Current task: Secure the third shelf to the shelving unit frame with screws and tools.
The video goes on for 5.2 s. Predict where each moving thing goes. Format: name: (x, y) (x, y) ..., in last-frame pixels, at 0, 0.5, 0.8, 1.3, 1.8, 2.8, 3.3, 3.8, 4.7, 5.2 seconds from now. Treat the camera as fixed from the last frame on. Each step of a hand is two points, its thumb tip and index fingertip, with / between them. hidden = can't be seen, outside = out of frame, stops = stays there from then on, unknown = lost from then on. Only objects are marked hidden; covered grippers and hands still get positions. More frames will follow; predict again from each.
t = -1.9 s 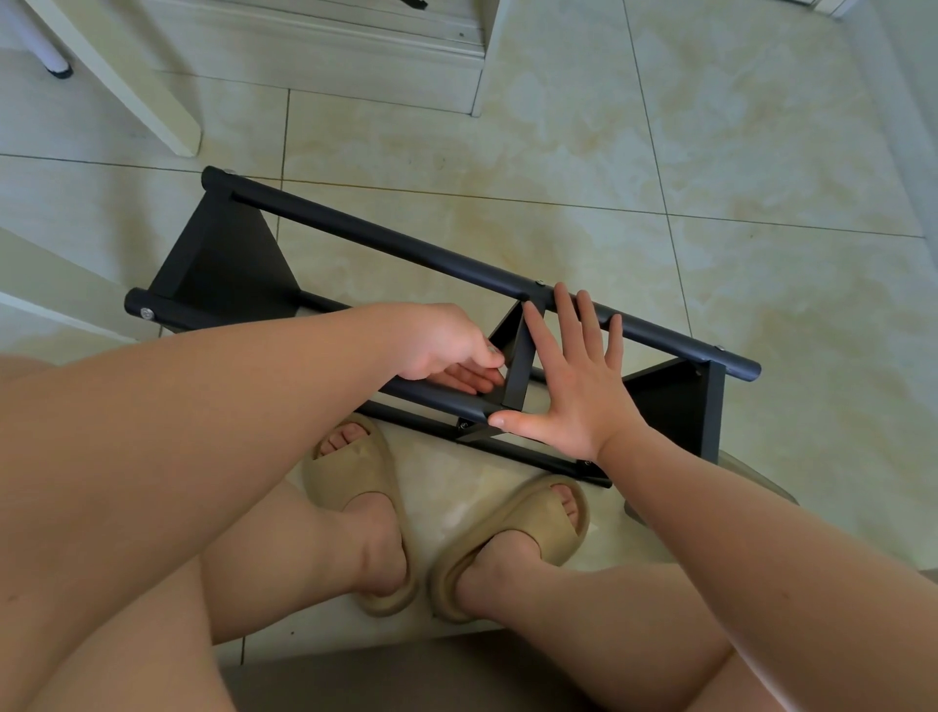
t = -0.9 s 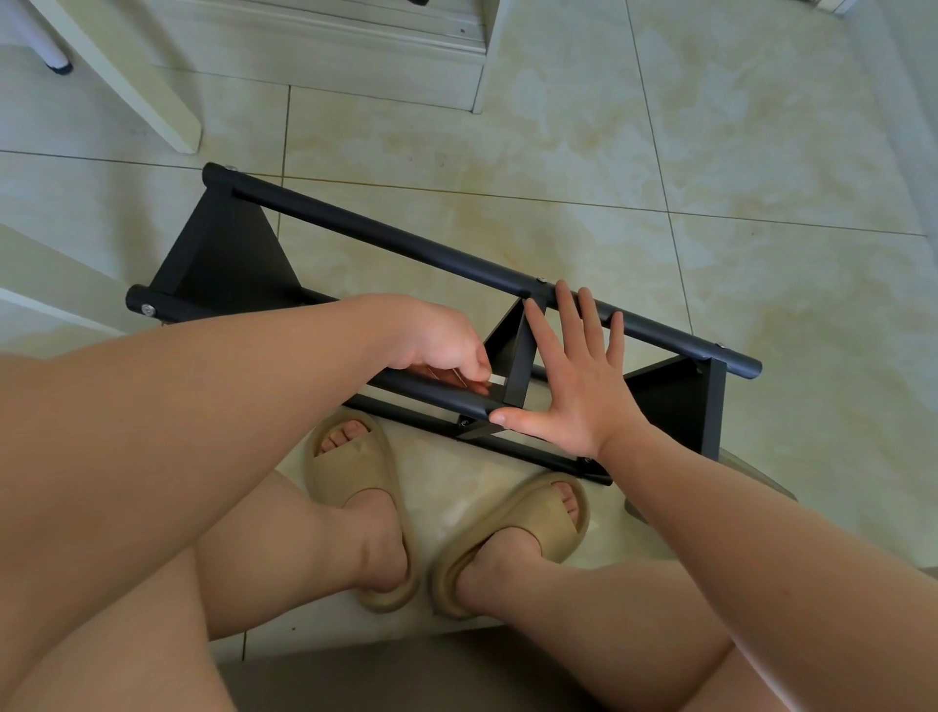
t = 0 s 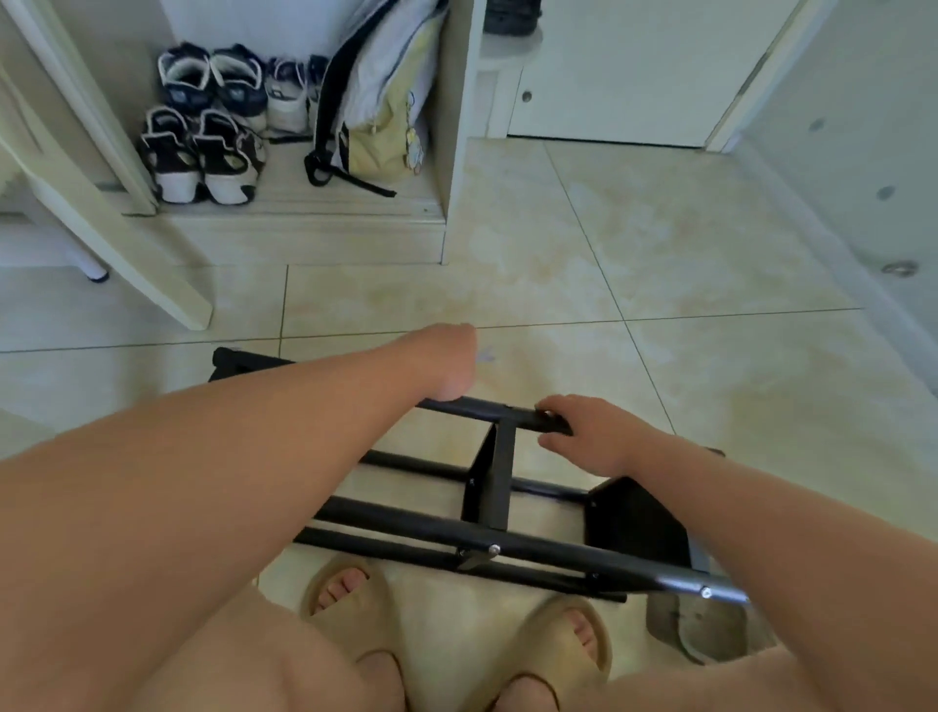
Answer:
black three-tier shelving unit: (491, 473) (492, 446) (487, 404) (488, 383) (481, 399) (478, 390) stops
small silver wrench: (482, 357) (465, 363) (457, 333) (461, 414) (459, 454) (472, 454) (470, 444) (470, 446) (466, 454) (463, 460)
left hand: (459, 359)/(458, 362) (451, 366)/(448, 371) (437, 334)/(437, 338) (444, 411)/(438, 417) (451, 453)/(443, 455) (468, 450)/(469, 450) (471, 444)/(477, 444) (470, 446)/(471, 445) (461, 449)/(463, 452) (452, 459)/(456, 459)
right hand: (540, 433)/(535, 403) (526, 409)/(541, 411) (517, 385)/(532, 382) (513, 454)/(518, 443) (494, 500)/(504, 453) (474, 486)/(479, 413) stops

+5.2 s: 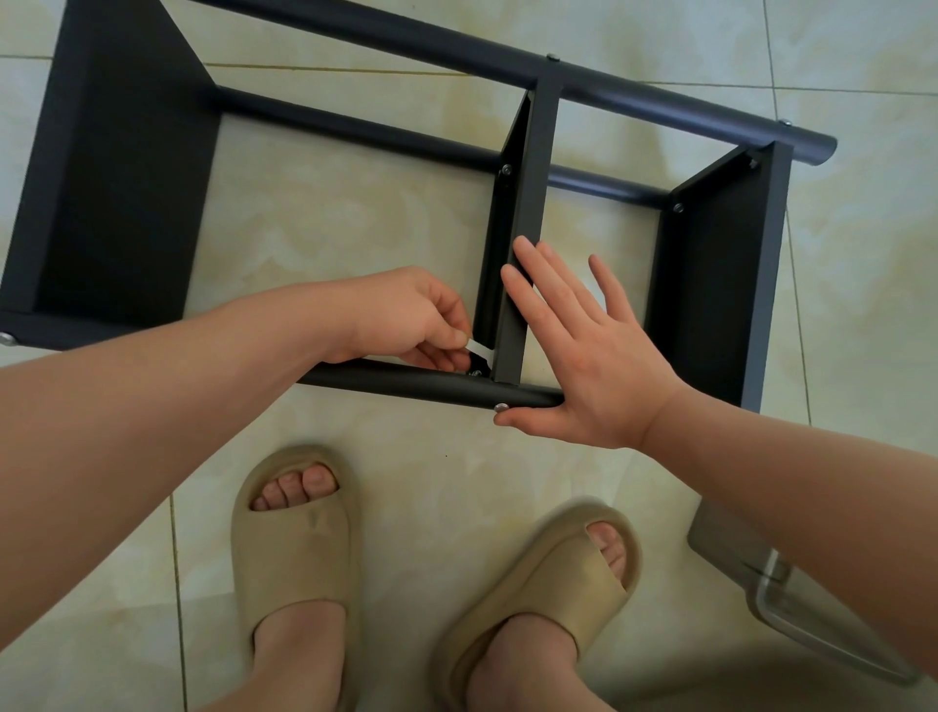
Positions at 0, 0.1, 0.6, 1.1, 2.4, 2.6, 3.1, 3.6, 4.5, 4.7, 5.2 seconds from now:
small silver wrench: (476, 348) (476, 349) (474, 363) (478, 343) (485, 325) (488, 321) (486, 323) (490, 319) (482, 337) (480, 342) (476, 358)
left hand: (457, 343)/(464, 348) (456, 346)/(464, 352) (460, 366)/(457, 375) (469, 338)/(482, 337) (487, 318)/(488, 322) (490, 323)/(492, 327) (487, 323)/(489, 327) (491, 322)/(493, 323) (471, 331)/(475, 336) (464, 339)/(472, 345) (465, 367)/(468, 374)

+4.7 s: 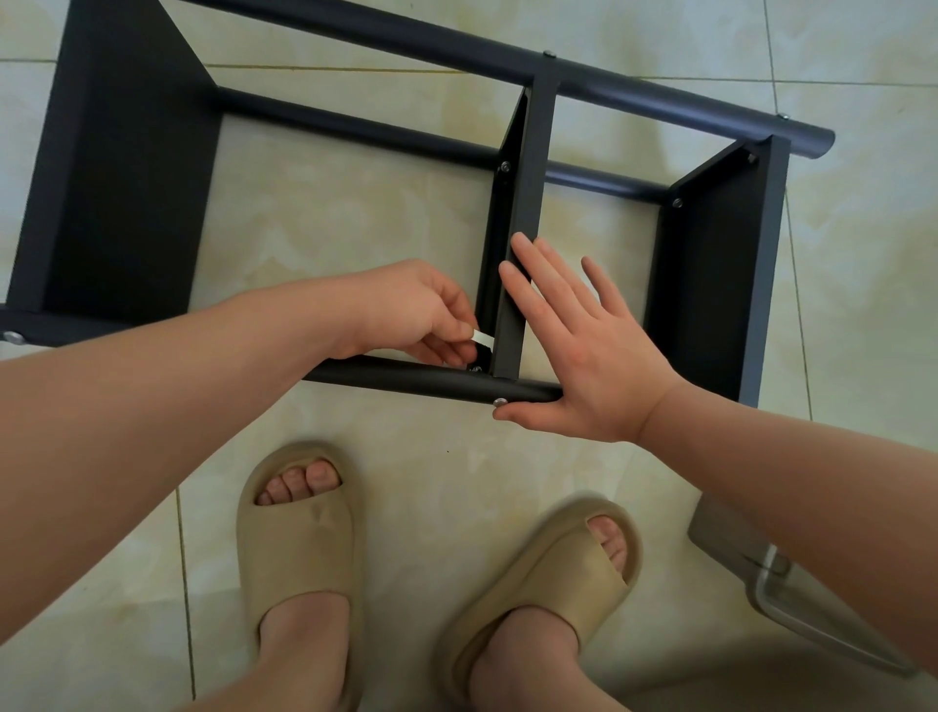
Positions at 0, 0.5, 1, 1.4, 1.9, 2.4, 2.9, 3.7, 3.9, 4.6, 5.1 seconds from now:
small silver wrench: (479, 338) (476, 354) (487, 336) (487, 318) (485, 320) (486, 314) (479, 326) (476, 352) (476, 356) (487, 326) (486, 321)
left hand: (464, 335)/(471, 340) (465, 362)/(467, 369) (485, 330)/(493, 333) (489, 318)/(493, 315) (488, 325)/(492, 327) (495, 312)/(492, 322) (479, 321)/(481, 332) (466, 356)/(463, 363) (467, 362)/(465, 371) (485, 332)/(492, 336) (487, 327)/(489, 328)

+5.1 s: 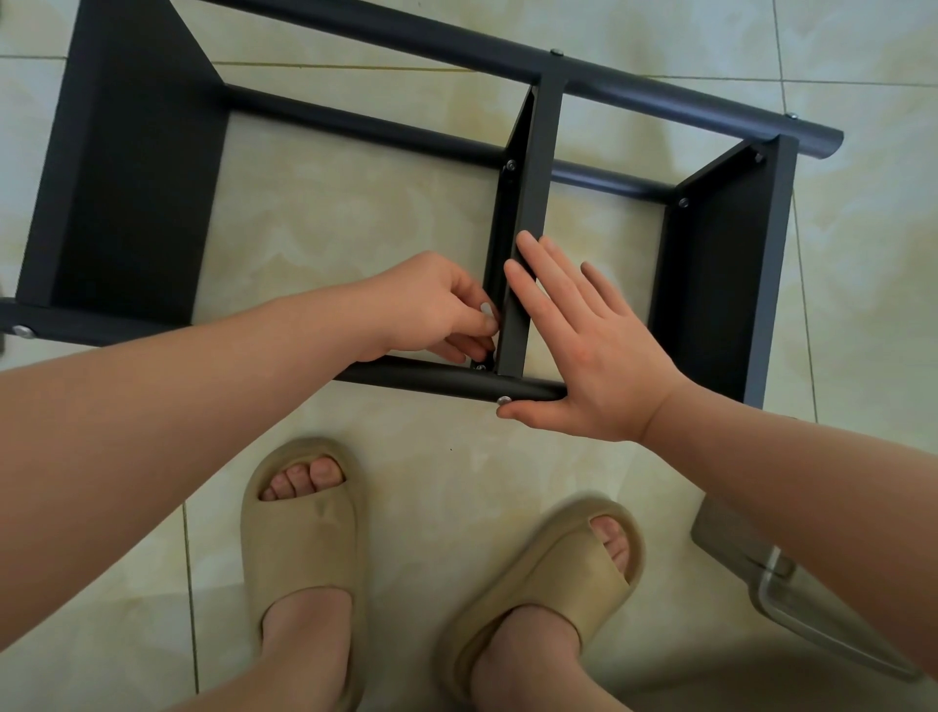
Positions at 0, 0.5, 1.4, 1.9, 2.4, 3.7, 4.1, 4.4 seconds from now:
black three-tier shelving unit: (519, 216) (519, 215) (519, 215) (520, 215) (518, 228) (537, 294) (521, 449) (521, 459)
small silver wrench: (491, 320) (486, 321) (481, 346) (482, 351) (488, 48) (411, 206) (405, 358) (412, 401)
left hand: (492, 325)/(494, 327) (489, 321)/(491, 329) (467, 347)/(471, 353) (471, 354)/(468, 363) (467, 50)/(444, 70) (380, 226)/(365, 246) (375, 391)/(373, 381) (384, 399)/(357, 438)
right hand: (494, 399)/(514, 261) (494, 399)/(514, 261) (493, 398)/(515, 261) (496, 402)/(514, 263) (569, 220)/(578, 96) (612, 405)/(630, 344) (581, 593)/(606, 524) (535, 631)/(590, 435)

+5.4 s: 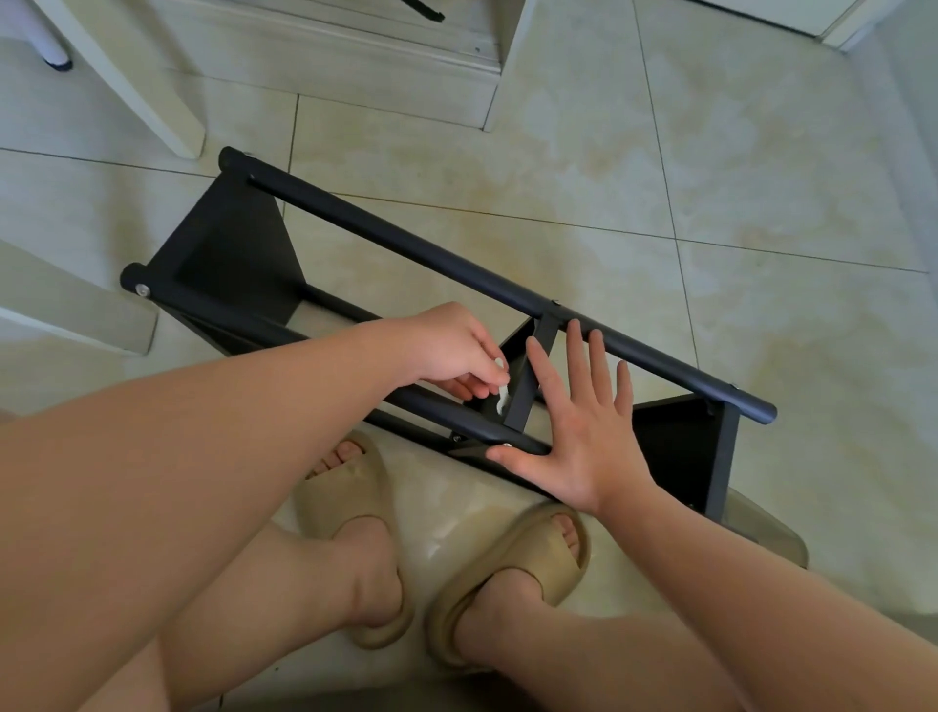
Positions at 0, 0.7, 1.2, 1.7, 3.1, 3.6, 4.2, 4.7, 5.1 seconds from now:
small silver wrench: (503, 382) (508, 375) (507, 379) (508, 378) (490, 401) (488, 392) (509, 364) stops
left hand: (504, 377)/(502, 372) (509, 371)/(513, 370) (507, 373)/(511, 375) (507, 373)/(510, 373) (479, 392)/(483, 402) (486, 385)/(490, 389) (510, 362)/(515, 357) stops

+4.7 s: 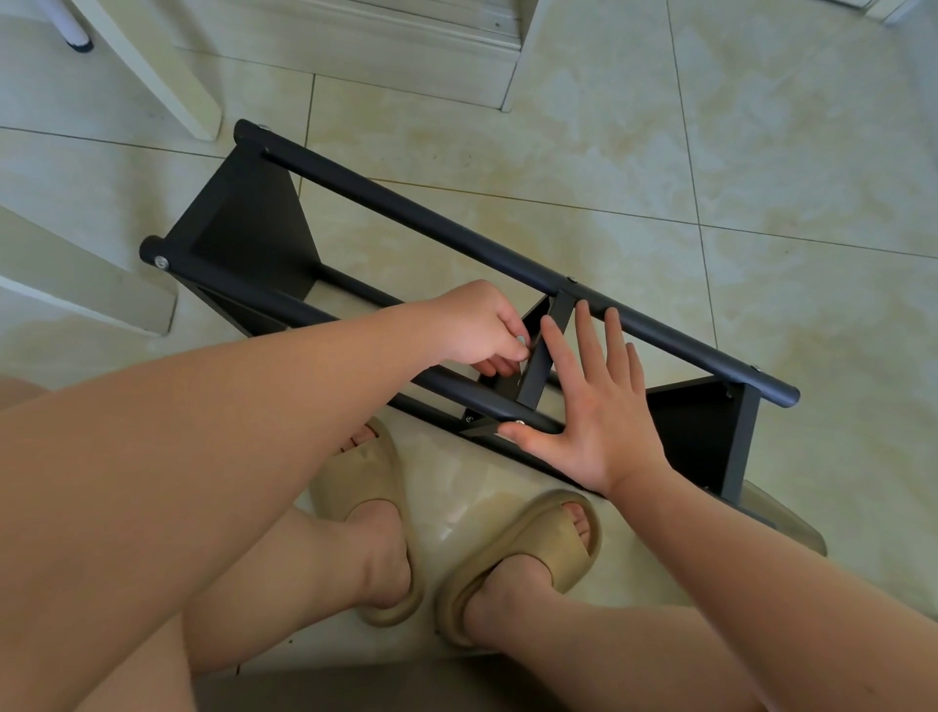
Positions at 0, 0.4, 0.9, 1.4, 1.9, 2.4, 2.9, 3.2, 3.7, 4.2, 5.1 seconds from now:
black three-tier shelving unit: (538, 354) (538, 354) (537, 353) (534, 352) (533, 353) (533, 352) (525, 349) (522, 348) (554, 273) (558, 266) (589, 302)
small silver wrench: (523, 351) (522, 354) (518, 364) (510, 367) (504, 377) (503, 387) (491, 360) (493, 338) (549, 246) (640, 265) (721, 515)
left hand: (523, 349)/(531, 343) (524, 352)/(527, 346) (522, 351)/(519, 356) (512, 352)/(511, 364) (497, 367)/(496, 382) (492, 379)/(496, 386) (454, 361)/(449, 375) (468, 338)/(469, 331) (520, 251)/(517, 251) (617, 253)/(613, 266) (719, 502)/(721, 510)
right hand: (500, 419)/(547, 315) (499, 419)/(547, 315) (499, 420)/(546, 316) (498, 420)/(547, 316) (499, 419)/(547, 315) (498, 420)/(546, 316) (503, 414)/(546, 306) (537, 420)/(577, 334) (602, 311)/(649, 263) (713, 373)/(726, 315) (734, 552)/(742, 519)

